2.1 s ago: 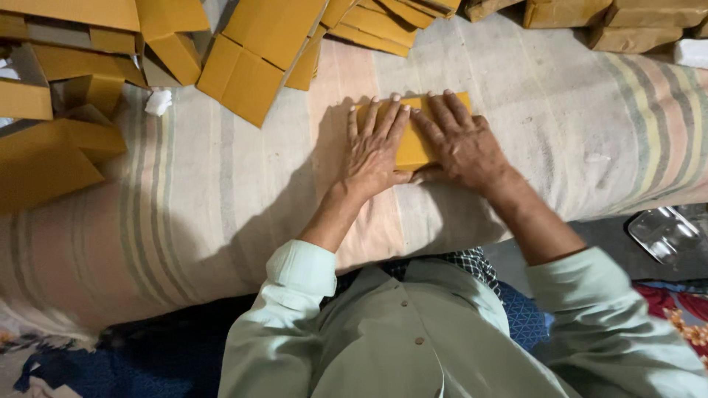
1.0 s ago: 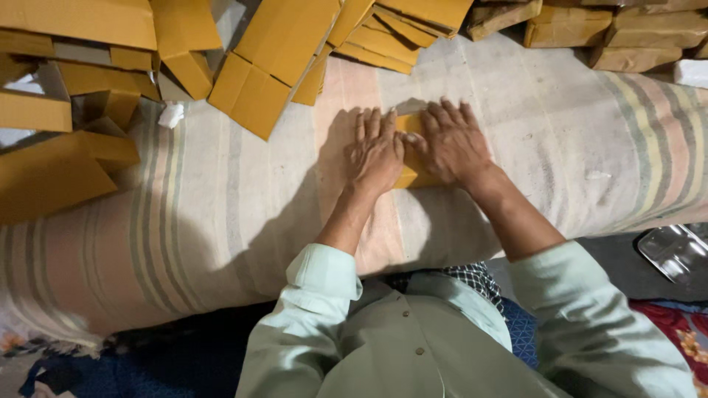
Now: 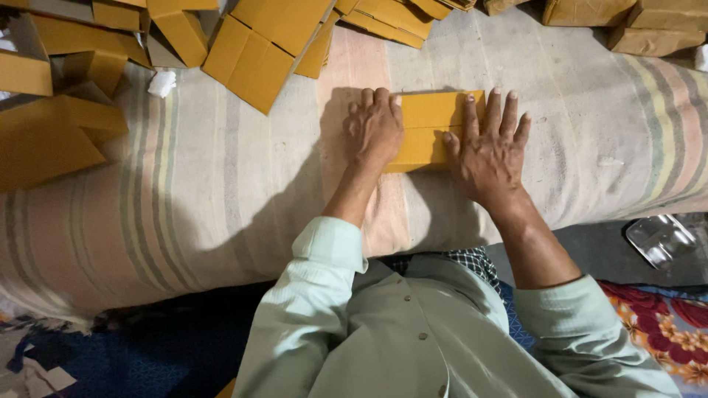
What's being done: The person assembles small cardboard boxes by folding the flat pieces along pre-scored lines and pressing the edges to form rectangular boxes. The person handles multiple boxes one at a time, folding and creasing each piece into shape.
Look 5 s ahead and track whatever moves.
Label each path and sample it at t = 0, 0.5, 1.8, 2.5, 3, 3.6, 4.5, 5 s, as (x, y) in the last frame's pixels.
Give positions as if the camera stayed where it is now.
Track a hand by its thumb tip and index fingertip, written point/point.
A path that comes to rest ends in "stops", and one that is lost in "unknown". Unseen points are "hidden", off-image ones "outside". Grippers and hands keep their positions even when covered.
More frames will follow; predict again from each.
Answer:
left hand: (394, 102)/(385, 100) (366, 105)/(361, 97) (359, 106)/(357, 100) (416, 100)/(405, 82) (441, 93)/(427, 82) (441, 89)/(434, 88) (456, 90)/(451, 94) (392, 104)/(395, 89)
right hand: (451, 134)/(475, 97) (398, 120)/(413, 84) (394, 115)/(408, 81) (447, 108)/(467, 77) (450, 108)/(468, 76) (446, 118)/(457, 88) (459, 110)/(468, 81) (410, 110)/(415, 84)

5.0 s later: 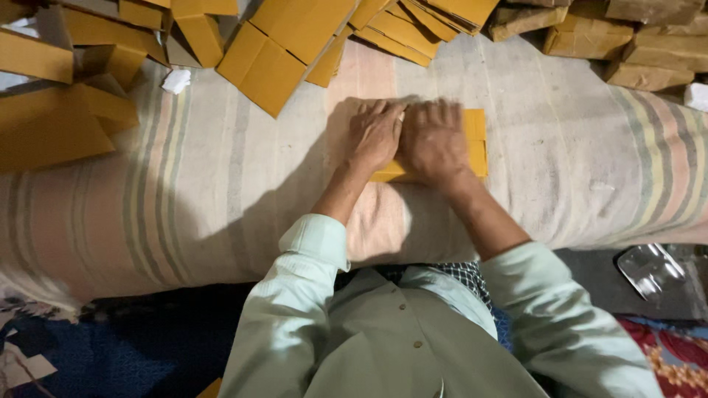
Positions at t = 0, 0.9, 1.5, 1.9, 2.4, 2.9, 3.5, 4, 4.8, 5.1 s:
small yellow cardboard box: (426, 144) (423, 143) (425, 143) (428, 140) (430, 141) (417, 116) hidden hidden hidden hidden
small yellow cardboard box: (287, 32) (287, 32) (287, 32) (287, 32) (287, 32) (287, 32) (308, 11) (506, 73) (444, 113) (446, 111)
left hand: (397, 118)/(401, 104) (397, 121)/(397, 107) (402, 189)/(408, 117) (418, 180)/(421, 114) (393, 153)/(379, 117) (310, 116)/(274, 89) (272, 99)/(243, 74) (343, 138)/(343, 101) (348, 115)/(360, 95) (356, 81)/(376, 54)
right hand: (414, 125)/(420, 100) (430, 115)/(444, 110) (431, 191)/(450, 109) (425, 172)/(435, 117) (459, 144)/(482, 124) (465, 134)/(464, 110) (309, 383)/(251, 338) (536, 128)/(534, 89) (458, 144)/(483, 91) (448, 154)/(483, 75)

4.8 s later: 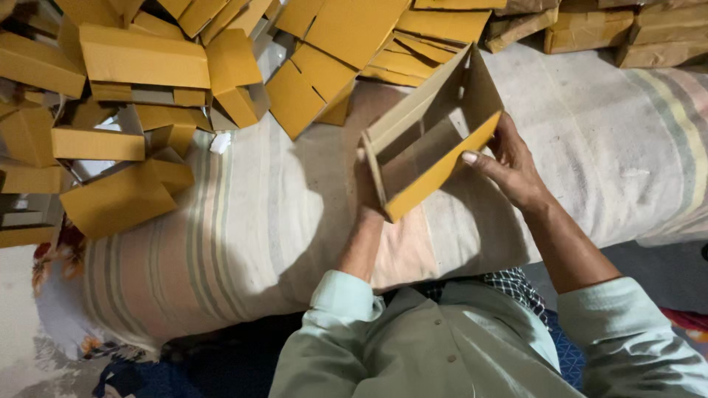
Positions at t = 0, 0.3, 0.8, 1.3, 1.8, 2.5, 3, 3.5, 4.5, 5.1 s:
small yellow cardboard box: (431, 135) (427, 134) (426, 129) (418, 145) (401, 151) (420, 149) (428, 149) (437, 151) (430, 150) (421, 155)
left hand: (365, 148)/(374, 127) (364, 117)/(380, 90) (428, 202)/(368, 124) (398, 179)/(360, 124) (376, 175)/(372, 130) (397, 154)/(362, 101) (379, 157)/(377, 129) (420, 140)/(398, 115) (388, 122)/(379, 123) (387, 122)/(378, 124)
right hand: (470, 156)/(486, 103) (460, 167)/(478, 90) (462, 159)/(463, 124) (436, 176)/(453, 158) (466, 149)/(463, 134) (485, 139)/(501, 84) (374, 148)/(385, 114) (433, 133)/(455, 93) (403, 132)/(418, 100) (432, 116)/(447, 104)

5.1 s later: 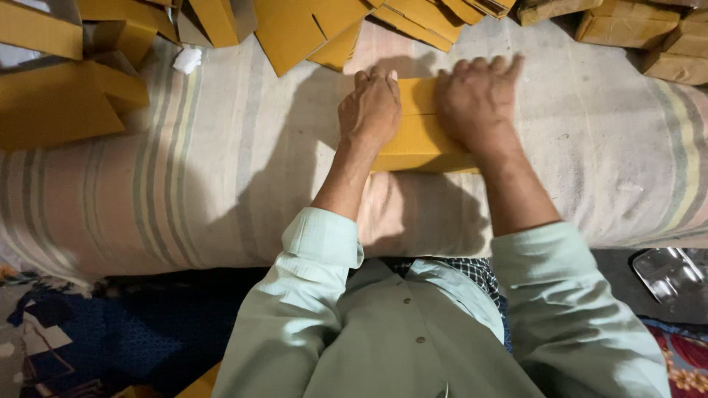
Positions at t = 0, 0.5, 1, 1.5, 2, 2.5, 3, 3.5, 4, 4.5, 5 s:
left hand: (392, 77)/(380, 77) (388, 75)/(379, 77) (488, 88)/(475, 53) (406, 99)/(390, 62) (500, 82)/(483, 76) (433, 74)/(415, 81) (498, 68)/(471, 81) (439, 130)/(414, 79) (443, 169)/(430, 101) (411, 111)/(378, 71) (478, 72)/(458, 75)
right hand: (444, 81)/(462, 71) (458, 79)/(470, 73) (508, 95)/(502, 62) (508, 97)/(503, 70) (515, 88)/(504, 70) (513, 89)/(502, 80) (521, 85)/(510, 81) (506, 93)/(499, 74) (509, 90)/(499, 80) (507, 90)/(498, 78) (513, 89)/(504, 80)

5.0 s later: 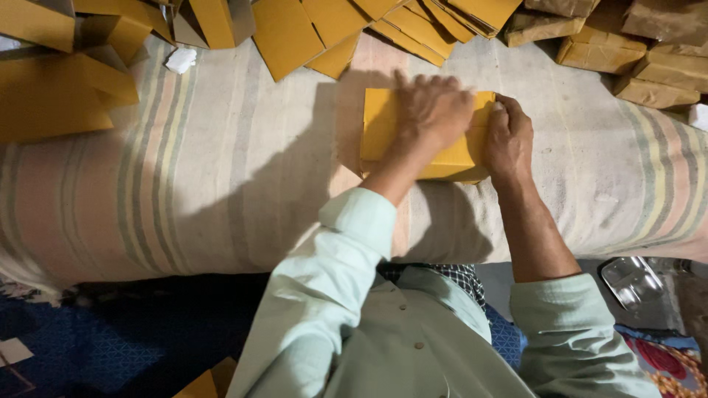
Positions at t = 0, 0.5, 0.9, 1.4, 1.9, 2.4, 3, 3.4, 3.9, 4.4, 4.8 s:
left hand: (470, 88)/(450, 90) (427, 112)/(408, 78) (451, 92)/(430, 91) (444, 102)/(432, 81) (390, 99)/(382, 93) (386, 102)/(378, 99) (377, 101)/(369, 98) (379, 100)/(372, 98) (376, 102)/(369, 99) (386, 104)/(376, 101) (462, 109)/(447, 101)
right hand: (500, 105)/(491, 97) (491, 107)/(486, 102) (497, 105)/(488, 101) (492, 105)/(488, 103) (411, 104)/(427, 85) (434, 101)/(445, 102) (392, 99)/(410, 104) (416, 97)/(436, 99) (419, 102)/(434, 107) (451, 119)/(472, 87) (475, 122)/(504, 91)

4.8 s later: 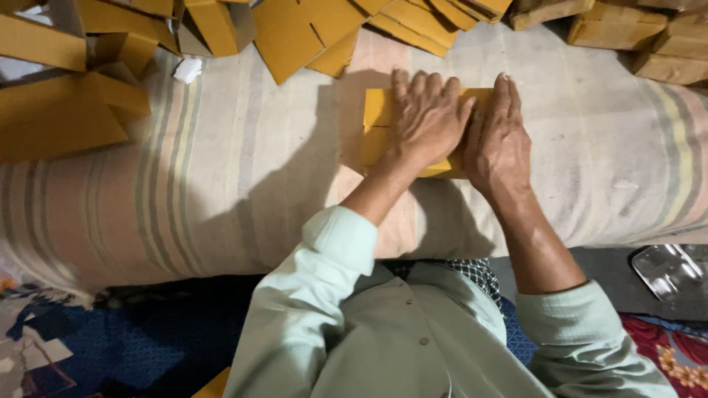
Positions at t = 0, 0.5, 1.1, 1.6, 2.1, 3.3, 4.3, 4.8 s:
left hand: (467, 99)/(452, 91) (512, 87)/(480, 110) (453, 100)/(440, 87) (405, 102)/(395, 90) (395, 97)/(384, 95) (382, 89)/(372, 90) stops
right hand: (479, 111)/(509, 77) (506, 112)/(522, 76) (491, 113)/(503, 80) (442, 107)/(447, 84) (421, 91)/(438, 98) (394, 90)/(411, 98) (430, 119)/(452, 76) (403, 119)/(421, 77)

